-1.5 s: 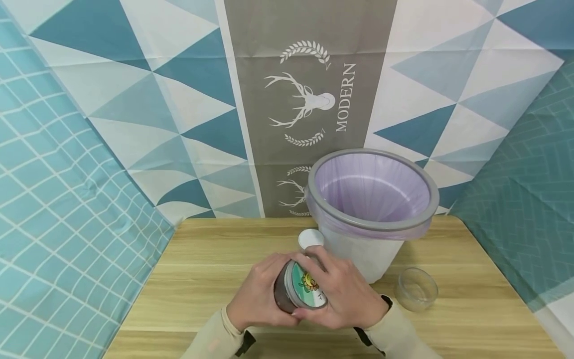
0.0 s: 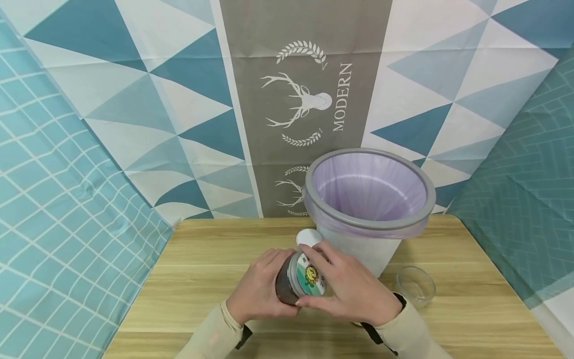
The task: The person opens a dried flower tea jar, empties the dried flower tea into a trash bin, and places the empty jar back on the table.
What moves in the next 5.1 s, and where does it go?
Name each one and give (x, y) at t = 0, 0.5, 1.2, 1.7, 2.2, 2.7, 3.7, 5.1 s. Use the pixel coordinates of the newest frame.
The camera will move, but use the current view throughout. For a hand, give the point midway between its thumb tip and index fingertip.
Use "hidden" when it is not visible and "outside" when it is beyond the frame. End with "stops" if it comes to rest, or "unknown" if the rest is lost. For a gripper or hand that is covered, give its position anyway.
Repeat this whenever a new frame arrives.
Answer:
right hand: (292, 278) (292, 279) (295, 281) (295, 279) (295, 280) (297, 281) (293, 281) (301, 290)

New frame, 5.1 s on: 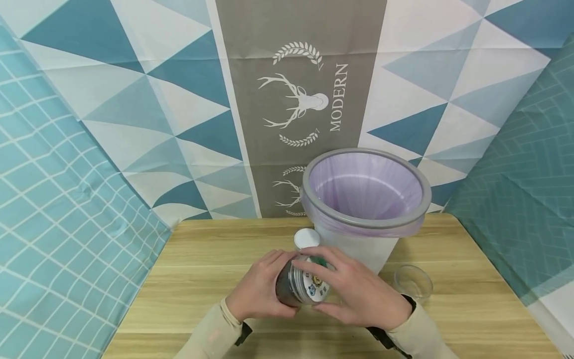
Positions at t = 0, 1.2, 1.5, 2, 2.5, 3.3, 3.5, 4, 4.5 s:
wide clear plastic tea jar: (288, 283) (289, 272) (286, 271) (285, 270) (283, 268) (281, 268) (281, 268) (282, 267) (275, 246)
jar lid with green and white cartoon label: (315, 280) (339, 266) (335, 270) (328, 277) (325, 285) (320, 303) stops
left hand: (297, 285) (288, 277) (286, 274) (283, 273) (282, 272) (280, 271) (280, 271) (281, 270) (275, 247)
right hand: (298, 289) (330, 270) (322, 274) (314, 277) (312, 285) (307, 306) (307, 308) (306, 308) (310, 274)

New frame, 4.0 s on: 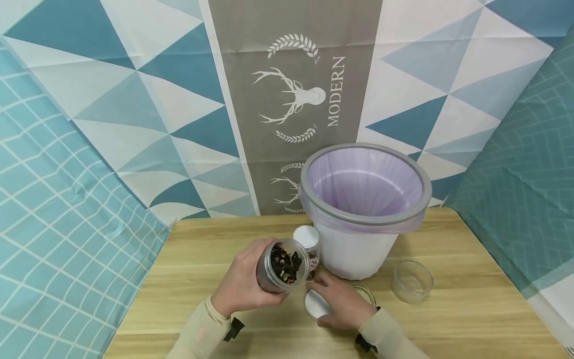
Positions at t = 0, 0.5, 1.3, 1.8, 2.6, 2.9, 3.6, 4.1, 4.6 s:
wide clear plastic tea jar: (281, 266) (274, 245) (285, 165) (298, 149) (321, 144) (324, 144) (329, 147) (332, 150) (333, 151)
left hand: (280, 269) (273, 246) (285, 166) (295, 150) (315, 144) (317, 147) (316, 147) (319, 146) (321, 144)
right hand: (306, 306) (310, 273) (345, 218) stops

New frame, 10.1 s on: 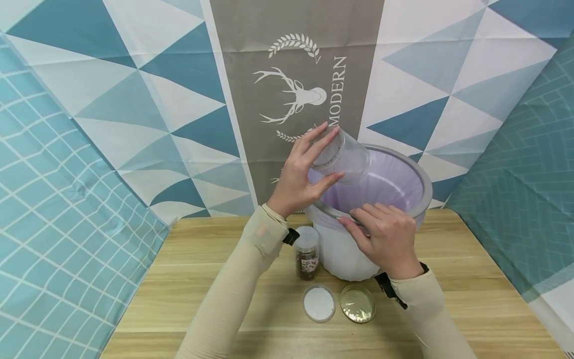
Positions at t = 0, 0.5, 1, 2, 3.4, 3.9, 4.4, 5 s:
wide clear plastic tea jar: (340, 157) (339, 158) (331, 157) (287, 218) (237, 245) (239, 253) (241, 258) (240, 260)
left hand: (336, 152) (335, 156) (321, 161) (283, 220) (237, 242) (241, 250) (241, 259) (240, 259)
right hand: (343, 220) (343, 220) (345, 212) (303, 214) (230, 239) (231, 245) (232, 254) (232, 255)

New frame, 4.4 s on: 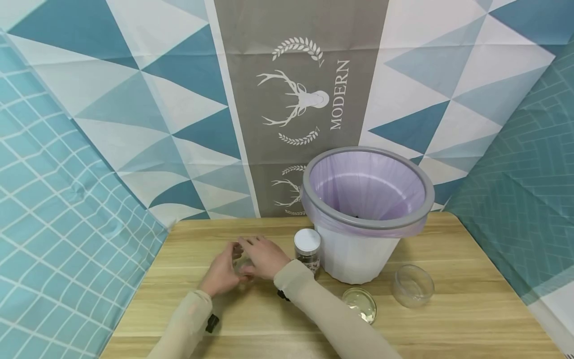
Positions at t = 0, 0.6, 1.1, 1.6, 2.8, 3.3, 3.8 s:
slim labeled tea jar with white lid: (308, 253) (308, 253) (308, 253) (302, 254) (295, 258) (303, 265) (307, 278)
left hand: (241, 262) (240, 262) (253, 256) (293, 252) (296, 259) (304, 265) (308, 279)
right hand: (232, 257) (232, 258) (237, 252) (285, 243) (277, 249) (292, 253) (297, 266)

